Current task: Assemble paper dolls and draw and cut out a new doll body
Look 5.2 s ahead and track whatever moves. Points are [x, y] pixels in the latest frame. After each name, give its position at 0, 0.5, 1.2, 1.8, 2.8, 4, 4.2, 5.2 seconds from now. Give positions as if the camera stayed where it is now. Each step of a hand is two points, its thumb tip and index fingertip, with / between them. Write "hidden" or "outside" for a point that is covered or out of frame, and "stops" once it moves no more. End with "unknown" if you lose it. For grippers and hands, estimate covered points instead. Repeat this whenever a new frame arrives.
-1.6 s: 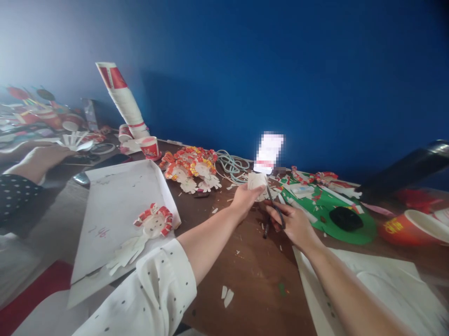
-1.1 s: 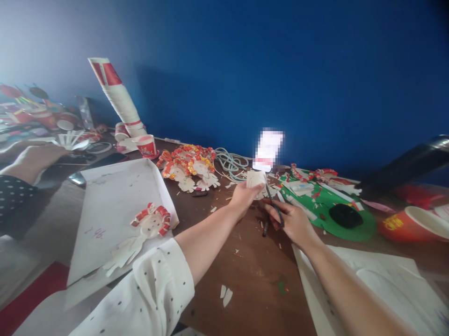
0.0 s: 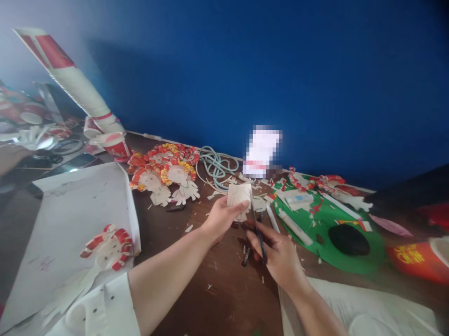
left hand: [249, 201]/[248, 198] [249, 202]/[247, 197] [253, 207]/[252, 203] [254, 207]/[252, 205] [252, 207]/[251, 201] [252, 209]/[250, 201] stops
right hand: [248, 234]/[243, 223] [248, 232]/[243, 222] [250, 233]/[247, 221] [250, 230]/[251, 239] [251, 232]/[251, 234] [254, 234]/[250, 227] [255, 234]/[250, 227] [256, 239]/[251, 225]

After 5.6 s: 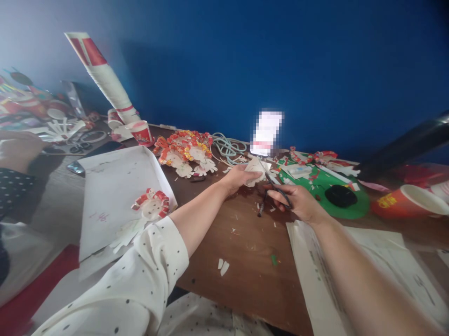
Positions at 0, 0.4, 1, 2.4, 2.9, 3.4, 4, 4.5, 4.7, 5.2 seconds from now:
right hand: [269, 192]/[263, 188] [269, 190]/[265, 193] [268, 189]/[267, 198] [266, 188]/[261, 185] [263, 186]/[263, 195] [264, 187]/[266, 194] [265, 188]/[269, 195] [264, 189]/[265, 193] [264, 188]/[267, 194] [268, 188]/[271, 199]

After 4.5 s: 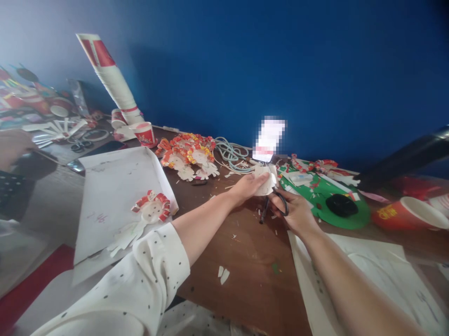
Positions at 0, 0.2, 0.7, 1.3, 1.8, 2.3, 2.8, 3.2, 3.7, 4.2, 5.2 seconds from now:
black-handled scissors: [277, 195] [277, 195] [277, 194] [276, 194] [275, 195] [277, 194] [277, 194] [278, 196] [281, 197] [282, 196] [297, 181]
left hand: [269, 173]/[270, 183] [269, 173]/[270, 183] [271, 174]/[269, 181] [271, 178]/[269, 177] [270, 180]/[268, 180] [271, 180]/[268, 179] [272, 180]/[267, 180] [274, 180]/[270, 182] [273, 179]/[273, 185] [273, 179]/[272, 184] [272, 185]/[272, 181]
right hand: [267, 195]/[267, 199] [266, 195]/[269, 201] [270, 195]/[273, 206] [268, 196]/[275, 207] [268, 198]/[276, 210] [270, 197]/[277, 208] [270, 196]/[275, 206] [269, 196]/[273, 206] [268, 196]/[271, 202] [269, 195]/[270, 198] [284, 185]/[284, 180]

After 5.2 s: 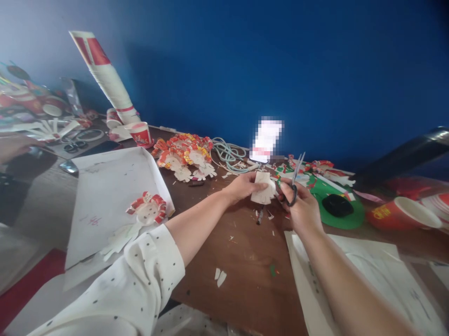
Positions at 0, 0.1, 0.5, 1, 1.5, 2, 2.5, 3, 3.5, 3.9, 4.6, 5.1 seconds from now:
black-handled scissors: [294, 181] [295, 181] [296, 182] [293, 182] [276, 187] [278, 188] stops
small white paper piece with a doll body outline: [264, 188] [265, 190] [269, 185] [265, 172] [266, 153] [267, 159] [267, 160] [268, 162] [268, 162] [269, 162] [270, 161] [273, 162]
left hand: [269, 185]/[269, 182] [271, 189]/[270, 184] [269, 189]/[266, 184] [274, 179]/[269, 181] [273, 162]/[272, 160] [275, 168]/[272, 167] [274, 170]/[271, 168] [274, 172]/[271, 169] [274, 172]/[271, 169] [273, 172]/[271, 169] [273, 170]/[263, 172] [275, 172]/[265, 175]
right hand: [281, 185]/[281, 180] [281, 185]/[284, 178] [279, 188]/[283, 178] [278, 184]/[281, 179] [270, 188]/[264, 182] [270, 188]/[267, 185] [270, 190]/[266, 188] [270, 190]/[267, 188] [269, 191]/[267, 188] [271, 190]/[268, 189] [270, 190]/[269, 196] [271, 189]/[268, 187]

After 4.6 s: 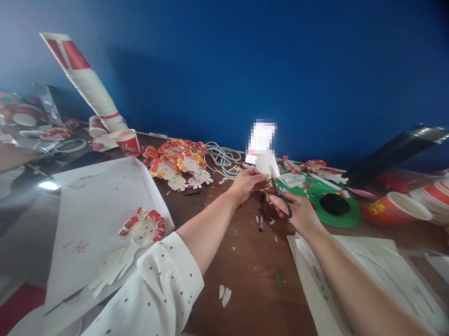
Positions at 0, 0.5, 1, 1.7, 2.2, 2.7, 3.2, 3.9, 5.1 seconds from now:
left hand: [271, 174]/[261, 176] [273, 176]/[263, 179] [272, 175]/[262, 179] [274, 175]/[263, 179] [274, 174]/[268, 179] stops
right hand: [269, 195]/[268, 200] [271, 193]/[266, 191] [271, 194]/[266, 190] [271, 193]/[267, 190] [272, 194]/[266, 191] [272, 193]/[267, 191] [273, 192]/[268, 189] [274, 194]/[273, 201] [273, 192]/[273, 200]

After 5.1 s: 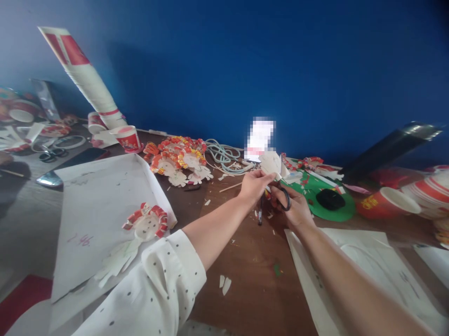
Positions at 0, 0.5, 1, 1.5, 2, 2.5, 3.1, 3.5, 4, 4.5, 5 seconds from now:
small white paper piece with a doll body outline: hidden [269, 163] [268, 167] [267, 166] [267, 166] [266, 166] [261, 167] stops
right hand: [272, 186]/[271, 195] [271, 186]/[266, 184] [272, 186]/[273, 197] [271, 186]/[272, 195] [272, 186]/[270, 192] [271, 186]/[267, 186] [267, 189]/[268, 197] [269, 188]/[268, 196] [269, 188]/[272, 200] [268, 190]/[268, 197] [270, 188]/[273, 200]

